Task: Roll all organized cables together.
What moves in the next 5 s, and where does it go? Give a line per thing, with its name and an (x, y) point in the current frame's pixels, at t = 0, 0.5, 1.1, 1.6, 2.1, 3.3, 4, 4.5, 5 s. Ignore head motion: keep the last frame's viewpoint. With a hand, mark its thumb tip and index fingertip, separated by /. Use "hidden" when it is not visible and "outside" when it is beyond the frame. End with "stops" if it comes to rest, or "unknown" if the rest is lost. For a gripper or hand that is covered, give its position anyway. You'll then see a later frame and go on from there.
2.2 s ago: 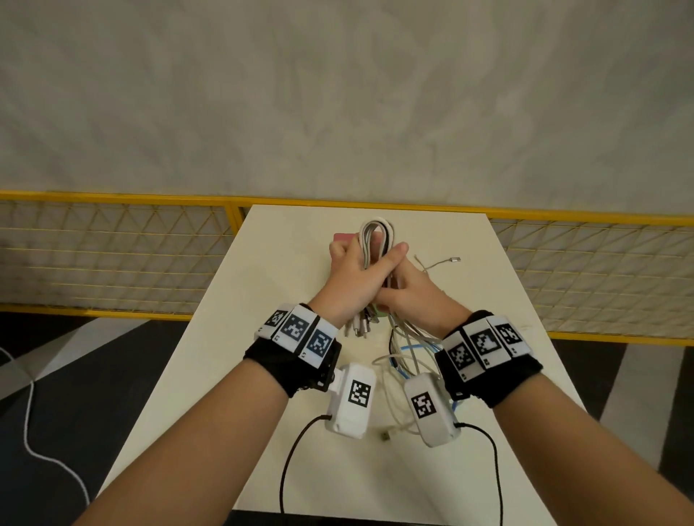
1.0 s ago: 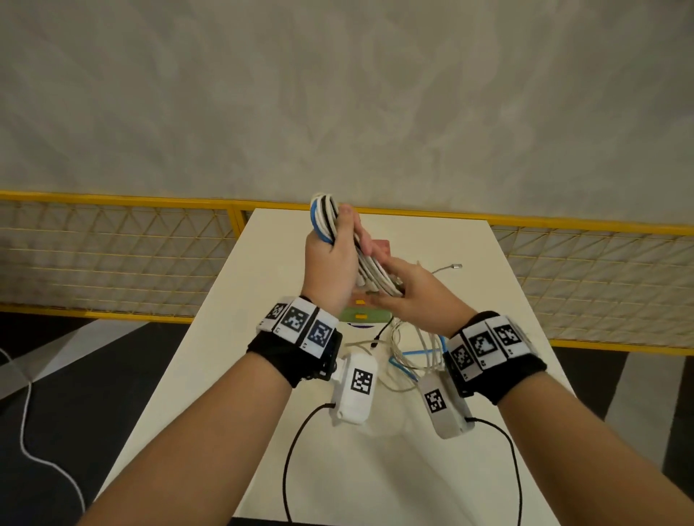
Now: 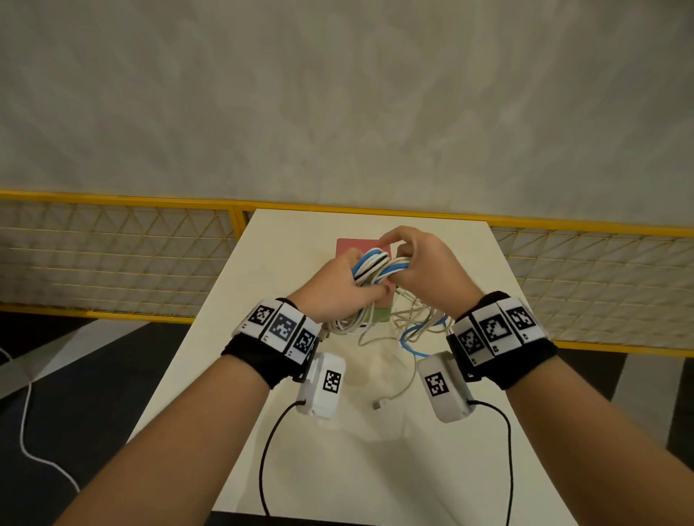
bundle of white, blue and black cables: (367, 284) (357, 263) (366, 269) (339, 240) (313, 224) (344, 281) (319, 270) (329, 262) (326, 250)
left hand: (392, 287)/(377, 278) (384, 236)/(367, 262) (393, 272)/(371, 253) (366, 206)/(352, 234) (343, 189)/(329, 213) (362, 279)/(353, 283) (337, 237)/(326, 260) (363, 236)/(336, 242) (348, 225)/(337, 227)
right hand: (387, 272)/(378, 247) (395, 242)/(387, 261) (381, 259)/(359, 268) (337, 305)/(335, 253) (322, 284)/(318, 262) (360, 241)/(356, 245) (373, 258)/(369, 272) (351, 258)/(343, 278) (325, 312)/(326, 254)

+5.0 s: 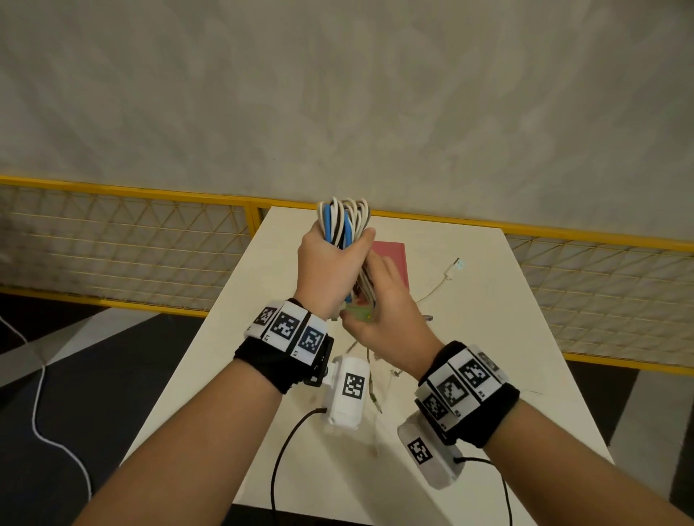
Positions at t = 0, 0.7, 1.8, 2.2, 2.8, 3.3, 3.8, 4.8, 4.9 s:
bundle of white, blue and black cables: (348, 249) (326, 238) (355, 298) (331, 289) (335, 281) (335, 270) (339, 262) (323, 274) (318, 275)
left hand: (371, 226)/(361, 228) (350, 202)/(338, 207) (393, 302)/(379, 275) (355, 291)/(348, 286) (356, 267)/(345, 267) (361, 255)/(348, 246) (367, 258)/(352, 236) (347, 261)/(338, 247) (346, 259)/(332, 245)
right hand: (345, 312)/(348, 254) (329, 312)/(336, 292) (370, 279)/(371, 264) (374, 285)/(375, 253) (389, 235)/(357, 247) (371, 241)/(345, 246) (359, 245)/(332, 241) (342, 288)/(330, 247) (334, 299)/(319, 249)

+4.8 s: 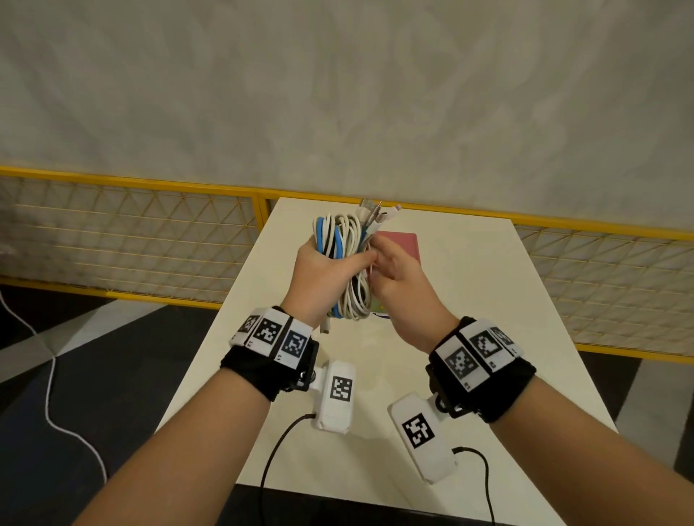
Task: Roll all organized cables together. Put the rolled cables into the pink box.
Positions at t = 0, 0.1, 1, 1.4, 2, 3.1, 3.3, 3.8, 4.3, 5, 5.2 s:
bundle of white, blue and black cables: (347, 264) (342, 264) (354, 274) (376, 264) (374, 278) (388, 312) (390, 311) (388, 313) (387, 313) (389, 310) (390, 317)
green drawer with yellow handle: (377, 307) (377, 307) (377, 307) (377, 307) (388, 308) (395, 325) stops
left hand: (372, 251)/(361, 236) (371, 248)/(355, 234) (379, 276)/(366, 275) (379, 279)/(371, 268) (366, 285)/(367, 273) (389, 319)/(385, 311) (387, 319)/(386, 318) (389, 330)/(380, 315) (389, 327)/(377, 311) (387, 322)/(377, 301) (391, 328)/(374, 303)
right hand: (366, 278)/(354, 237) (360, 289)/(343, 238) (380, 298)/(364, 279) (420, 324)/(435, 309) (388, 320)/(402, 315) (411, 337)/(424, 300) (410, 337)/(406, 295) (402, 334)/(398, 303) (403, 338)/(397, 300) (399, 340)/(400, 306) (405, 338)/(400, 306)

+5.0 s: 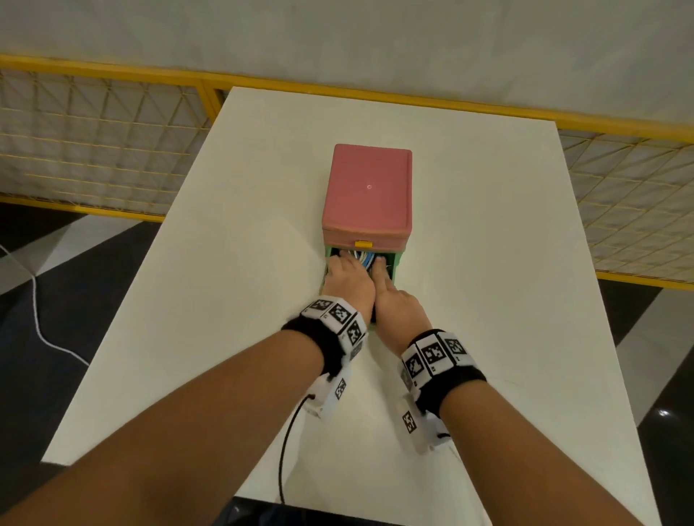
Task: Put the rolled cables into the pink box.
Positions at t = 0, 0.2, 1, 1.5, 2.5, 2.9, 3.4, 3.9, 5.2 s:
bundle of white, blue and black cables: (362, 266) (362, 276) (355, 287) (368, 288) (365, 290) (361, 290) (352, 286) (354, 262) (369, 258)
green drawer with yellow handle: (365, 284) (365, 284) (365, 284) (365, 284) (365, 284) (365, 284) (365, 284) (355, 271) (364, 264)
left hand: (357, 282)/(348, 252) (362, 291)/(342, 255) (351, 285)/(358, 279) (376, 303)/(372, 283) (372, 308)/(369, 291) (362, 303)/(366, 293) (335, 237)/(366, 205) (331, 236)/(365, 205) (329, 233)/(365, 205)
right hand: (372, 306)/(377, 260) (380, 304)/(377, 260) (395, 310)/(382, 266) (384, 313)/(375, 296) (382, 304)/(378, 304) (381, 321)/(372, 287) (374, 313)/(369, 277) (381, 281)/(380, 268) (351, 271)/(402, 246)

